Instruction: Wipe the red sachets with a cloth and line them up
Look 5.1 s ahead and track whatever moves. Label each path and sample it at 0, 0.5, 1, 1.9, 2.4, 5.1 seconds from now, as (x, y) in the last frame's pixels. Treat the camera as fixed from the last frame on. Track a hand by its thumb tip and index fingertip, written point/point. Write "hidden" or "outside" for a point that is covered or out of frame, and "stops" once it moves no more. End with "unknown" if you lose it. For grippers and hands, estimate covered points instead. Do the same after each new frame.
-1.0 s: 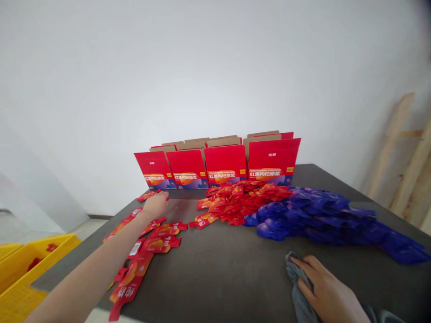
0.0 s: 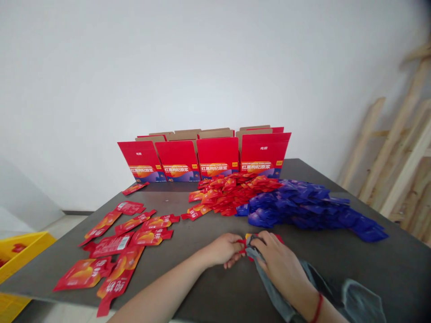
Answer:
grey cloth: (273, 283) (283, 271) (293, 274) (307, 269) (309, 278) hidden
red sachet: (259, 244) (260, 247) (263, 247) (278, 272) (278, 275) hidden
red sachet: (130, 208) (130, 208) (130, 208) (130, 208) (130, 208) (148, 204)
left hand: (247, 248)/(244, 254) (246, 250)/(248, 250) (247, 249)/(248, 246) (250, 258)/(250, 258) (249, 263)/(245, 263) (172, 205)/(160, 205)
right hand: (265, 255)/(253, 247) (271, 243)/(262, 238) (287, 251)/(278, 241) (294, 248)/(290, 241) (300, 264)/(288, 259) unknown

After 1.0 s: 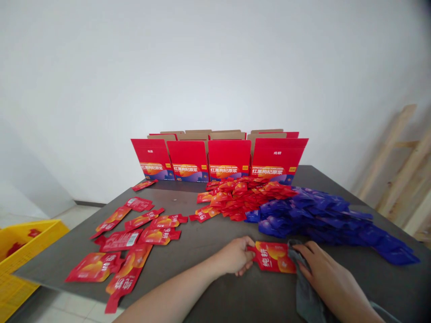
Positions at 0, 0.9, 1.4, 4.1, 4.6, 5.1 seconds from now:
grey cloth: (306, 289) (323, 286) (323, 296) hidden hidden (319, 289)
red sachet: (274, 257) (291, 285) (291, 289) hidden hidden hidden
red sachet: (139, 205) (139, 205) (139, 205) (158, 202) (179, 203) (188, 196)
left hand: (256, 256)/(258, 254) (260, 267)/(260, 267) (260, 272)/(255, 271) (180, 203)/(168, 203) (187, 211)/(181, 203) (188, 196)/(184, 195)
right hand: (299, 263)/(289, 251) (309, 262)/(304, 253) (314, 279)/(300, 272) unknown

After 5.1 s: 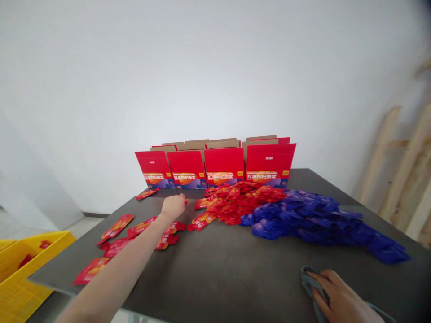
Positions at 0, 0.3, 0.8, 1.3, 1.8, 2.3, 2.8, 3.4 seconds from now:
grey cloth: (314, 292) (318, 301) (297, 306) (309, 304) (286, 307) (280, 304) (320, 305) (335, 299)
red sachet: (184, 203) (256, 254) (264, 276) (270, 276) (260, 274) (268, 271) (273, 274) (276, 266)
left hand: (186, 204)/(183, 203) (241, 248)/(246, 246) (260, 262)/(252, 278) (256, 278)/(250, 276) (255, 278)/(249, 278) (257, 276)/(250, 279) (256, 273)/(253, 273) (255, 260)/(256, 264)
right hand: (316, 287)/(306, 275) (312, 284)/(304, 275) (288, 286)/(273, 266) (311, 291)/(300, 278) (274, 274)/(267, 267) (294, 310)/(268, 287) (315, 295)/(302, 279) (330, 279)/(321, 267)

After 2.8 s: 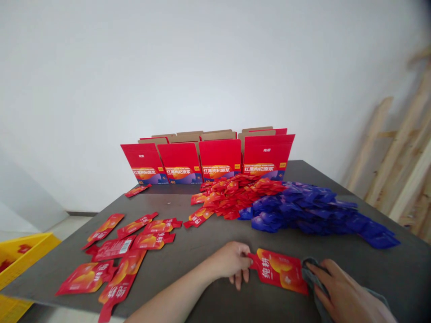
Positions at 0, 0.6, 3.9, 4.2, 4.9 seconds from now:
grey cloth: (318, 292) (332, 285) hidden hidden (299, 307)
red sachet: (162, 226) (162, 226) (162, 226) (216, 230) (271, 275)
left hand: (256, 266)/(253, 266) (256, 254)/(256, 257) (173, 225)/(173, 217) (214, 213)/(209, 213) (247, 261)/(248, 270)
right hand: (313, 282)/(301, 268) (327, 267)/(318, 256) unknown

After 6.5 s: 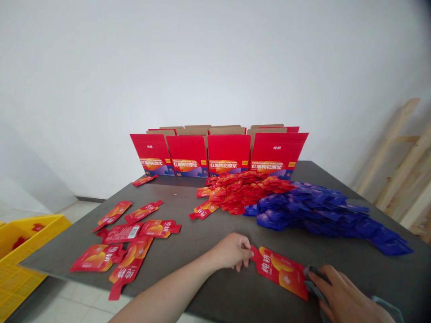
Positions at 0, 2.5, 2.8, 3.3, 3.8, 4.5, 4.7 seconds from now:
grey cloth: hidden (314, 295) (318, 303) (292, 306) (305, 311) (307, 315) (326, 313)
red sachet: (280, 271) (234, 201) hidden hidden hidden hidden hidden
red sachet: (160, 229) (165, 226) (221, 227) (272, 267) (275, 278) (275, 278) (281, 281)
red sachet: hidden hidden (222, 244) (220, 234) (224, 229) (204, 209) (204, 209)
left hand: (253, 256)/(250, 257) (162, 231)/(170, 221) (217, 216)/(211, 222) (264, 269)/(265, 275) (227, 239)/(236, 230) (246, 253)/(252, 236) (259, 269)/(252, 259)

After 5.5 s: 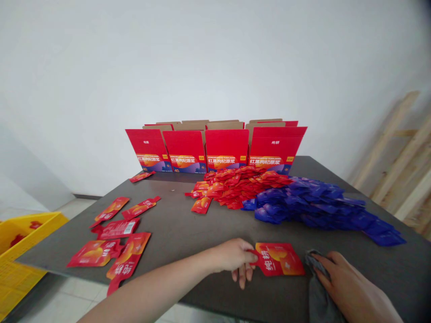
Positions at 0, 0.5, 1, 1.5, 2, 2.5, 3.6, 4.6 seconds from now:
grey cloth: (321, 292) (301, 292) (282, 287) (338, 280) (290, 284) (295, 281) (298, 281) (295, 253)
red sachet: (278, 259) (272, 257) (270, 256) (275, 243) (271, 250) (272, 251) (270, 248) (255, 202)
left hand: (261, 262)/(255, 269) (256, 263)/(257, 272) (259, 260)/(261, 269) (253, 243)/(260, 238) (255, 259)/(251, 258) (256, 255)/(254, 254) (251, 252)/(252, 250) (239, 191)/(242, 193)
right hand: (316, 268)/(308, 258) (301, 277)/(290, 264) (272, 256)/(259, 248) (330, 252)/(325, 244) (281, 259)/(270, 252) (285, 249)/(276, 244) (284, 252)/(272, 248) (296, 249)/(288, 243)

